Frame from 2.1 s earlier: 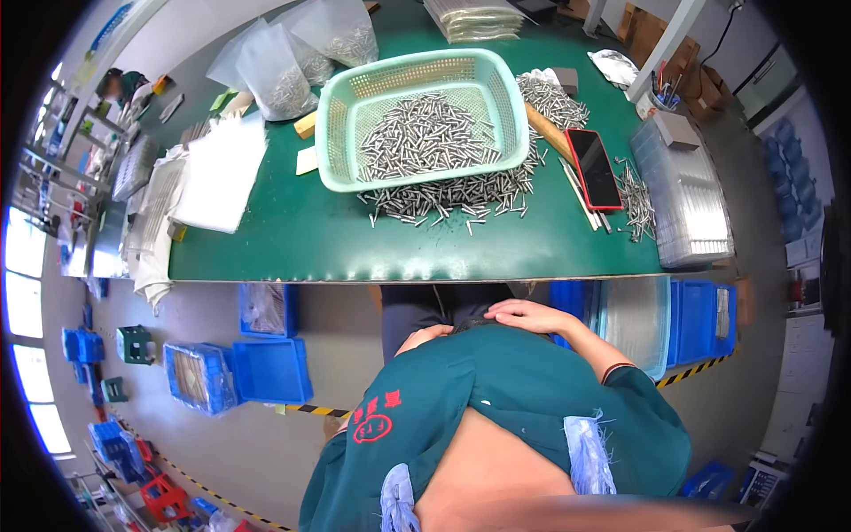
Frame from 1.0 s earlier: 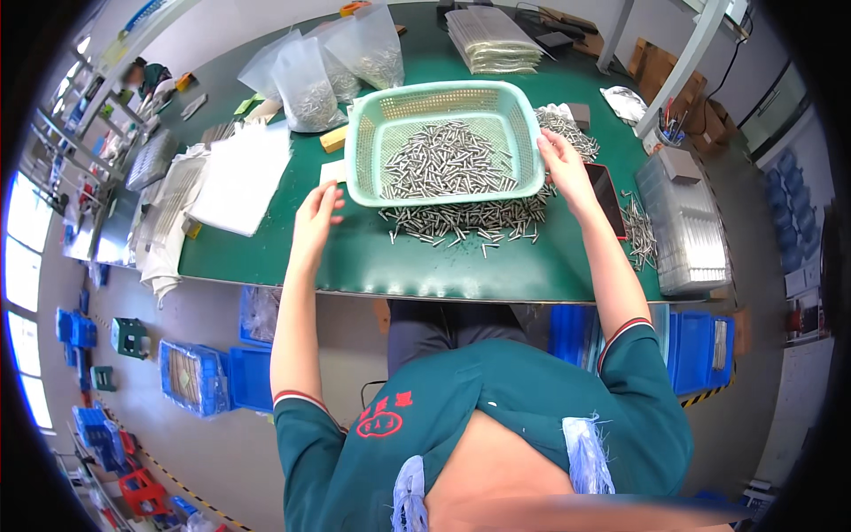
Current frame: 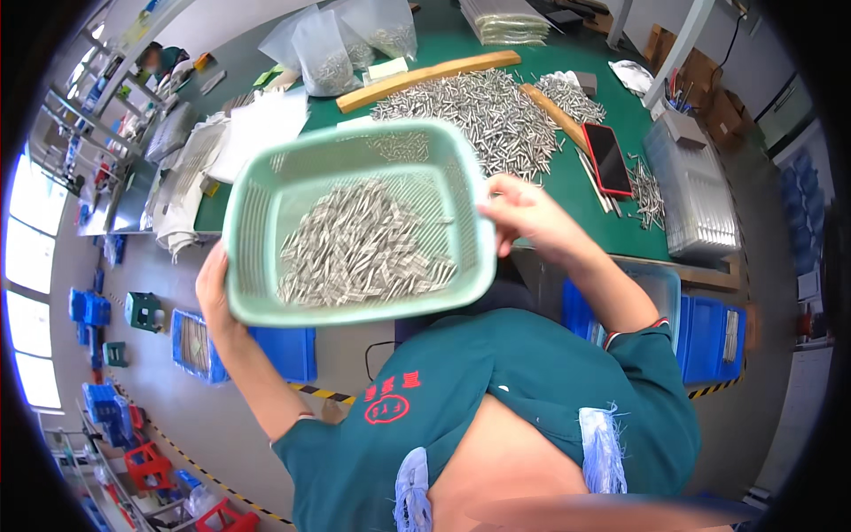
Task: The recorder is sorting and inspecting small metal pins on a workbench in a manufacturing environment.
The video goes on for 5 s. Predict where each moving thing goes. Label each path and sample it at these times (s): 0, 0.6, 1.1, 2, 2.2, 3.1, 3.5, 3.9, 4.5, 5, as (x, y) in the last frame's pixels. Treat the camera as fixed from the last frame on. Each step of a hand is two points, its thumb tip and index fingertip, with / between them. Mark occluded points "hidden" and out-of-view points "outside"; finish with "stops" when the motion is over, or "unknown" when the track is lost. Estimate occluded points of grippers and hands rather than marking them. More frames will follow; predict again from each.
mint green plastic basket: (359, 223) (405, 282) (454, 288) (449, 282) (449, 284) (451, 283) (453, 286) (454, 286) (454, 278) (454, 278)
left hand: (220, 253)/(227, 235) (324, 294)/(325, 288) (381, 293)/(377, 281) (375, 268)/(374, 260) (376, 276)/(374, 268) (377, 277)/(375, 269) (378, 278)/(376, 270) (377, 285)/(374, 277) (375, 300)/(368, 284) (365, 264)/(366, 244)
right hand: (476, 203)/(474, 207) (474, 260)/(474, 260) (524, 268)/(526, 259) (520, 291)/(521, 294) (519, 287)/(521, 294) (545, 342)/(538, 318) (535, 330)/(526, 322) (530, 331)/(525, 333) (524, 171)/(523, 167) (524, 172)/(523, 166)

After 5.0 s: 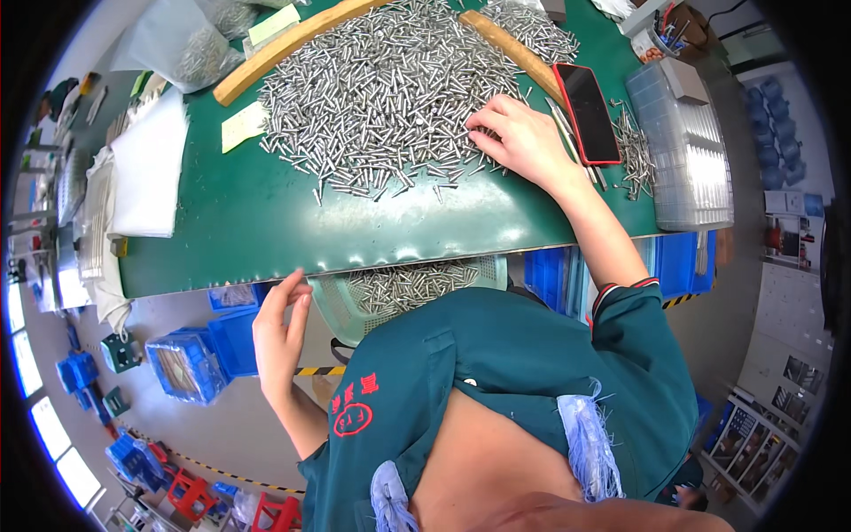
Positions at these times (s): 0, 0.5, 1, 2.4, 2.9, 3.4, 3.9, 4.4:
small metal pin: hidden (452, 111) (417, 117) (415, 121) (489, 40) hidden hidden hidden
left hand: (304, 299)/(297, 273) (360, 192)/(364, 173) (410, 124)/(412, 108) (410, 134)/(412, 119) (401, 135)/(398, 108) (399, 301)/(408, 296) (420, 335)/(426, 325) (425, 196)/(407, 177)
right hand: (477, 135)/(475, 125) (459, 116)/(456, 110) (429, 119)/(418, 111) (420, 128)/(420, 125) (490, 44)/(494, 45) (501, 59)/(491, 50) (458, 214)/(452, 198) (440, 204)/(439, 196)

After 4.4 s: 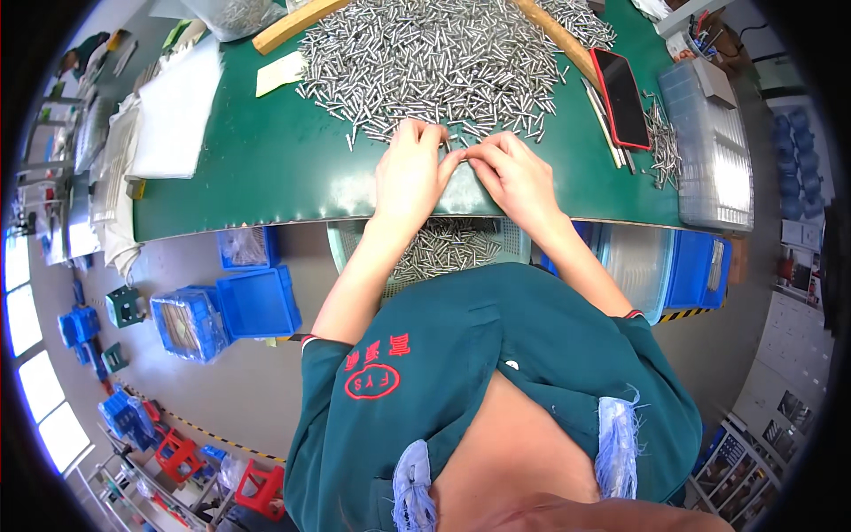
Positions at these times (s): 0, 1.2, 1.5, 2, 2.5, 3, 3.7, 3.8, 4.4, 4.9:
bunch of small metal pins: (459, 149) (463, 181) (464, 185) (466, 186) (469, 183) (470, 184) (465, 183) (466, 184) (456, 221) (460, 212)
left hand: (458, 156)/(442, 135) (432, 180)/(434, 165) (430, 176)/(422, 167) (448, 195)/(442, 183) (449, 195)/(444, 185) (432, 161)/(432, 152) (446, 199)/(442, 183) (447, 200)/(443, 185) (446, 216)/(468, 217) (445, 203)/(475, 222)
right hand: (473, 165)/(472, 157) (466, 196)/(466, 179) (458, 198)/(461, 173) (462, 205)/(466, 171) (471, 201)/(472, 174) (465, 196)/(472, 175) (467, 202)/(473, 169) (465, 203)/(471, 170) (462, 229)/(454, 211) (470, 223)/(457, 197)

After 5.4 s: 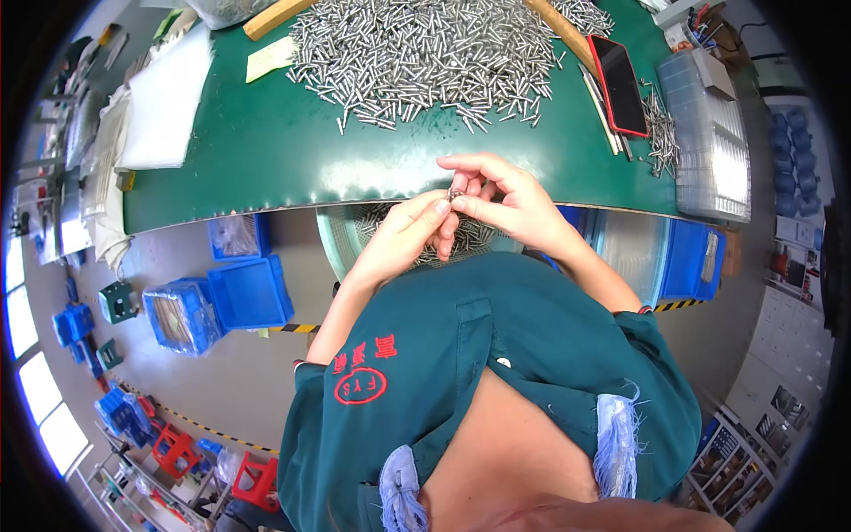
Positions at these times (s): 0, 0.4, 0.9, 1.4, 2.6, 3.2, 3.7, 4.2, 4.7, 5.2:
bunch of small metal pins: (452, 196) (448, 192) (438, 189) (434, 191) (422, 184) (436, 205) hidden hidden hidden hidden
left hand: (443, 200)/(464, 212) (443, 202)/(459, 203) (432, 195)/(439, 183) (430, 200)/(435, 176) (416, 187)/(433, 162) (416, 206)/(421, 167) (405, 135)/(389, 118) (411, 167)/(406, 151) (396, 171)/(407, 153) (410, 177)/(406, 162)
right hand: (458, 204)/(440, 166) (455, 196)/(440, 154) (451, 199)/(435, 179) (448, 194)/(435, 179) (435, 188)/(422, 195) (438, 192)/(432, 211) (442, 146)/(438, 120) (447, 163)/(444, 149) (450, 155)/(443, 145) (450, 163)/(445, 147)

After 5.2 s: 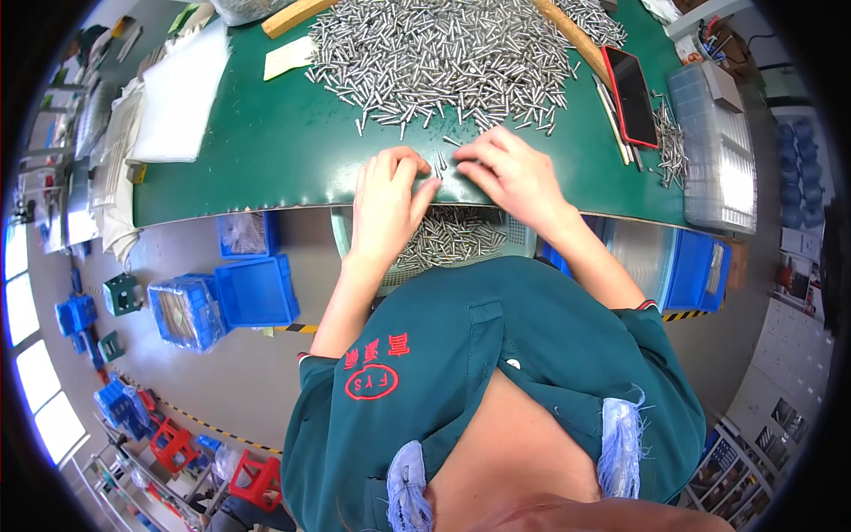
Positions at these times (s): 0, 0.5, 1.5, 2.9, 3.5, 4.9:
bunch of small metal pins: (440, 166) (441, 168) hidden (437, 176) (445, 180) (465, 205)
left hand: (426, 181)/(423, 166) (394, 163)/(386, 160) (397, 133)/(390, 123) (422, 172)/(419, 162) (438, 192)/(432, 174) (459, 209)/(477, 216)
right hand: (466, 168)/(462, 153) (447, 182)/(447, 163) (444, 175)/(444, 161) (445, 194)/(442, 165) (463, 190)/(460, 175) (475, 212)/(456, 185)

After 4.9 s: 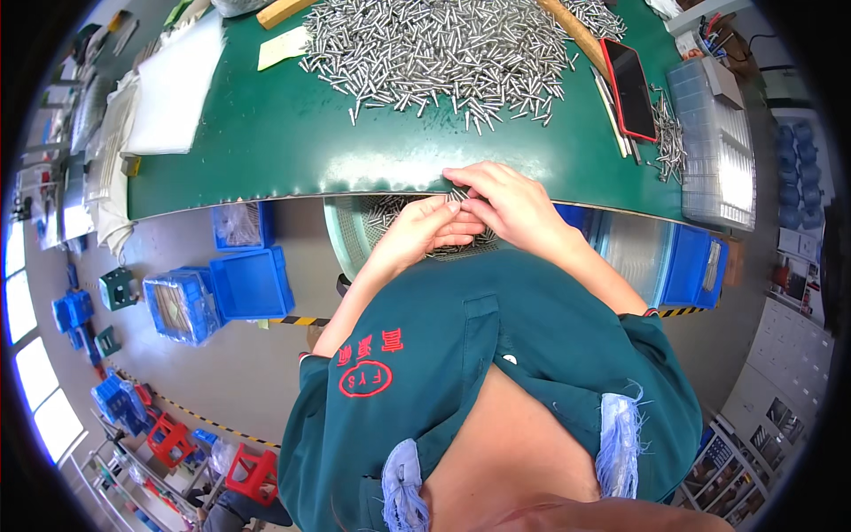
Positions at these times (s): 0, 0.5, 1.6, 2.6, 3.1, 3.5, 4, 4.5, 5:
bunch of small metal pins: hidden hidden hidden hidden hidden (424, 156) (418, 156) (417, 155) (455, 141)
left hand: (453, 199)/(472, 207) (455, 200)/(473, 203) (413, 168)/(421, 152) (398, 118)/(391, 102) (419, 155)/(416, 141) (416, 128)/(408, 121) (434, 155)/(424, 137) (422, 159)/(415, 151) (444, 132)/(444, 122)
right hand: (469, 202)/(450, 175) (468, 205)/(449, 163) (471, 184)/(460, 190) (446, 130)/(433, 105) (457, 158)/(457, 148) (455, 157)/(455, 143) (543, 31)/(546, 32) (514, 113)/(511, 97) (468, 162)/(470, 151)

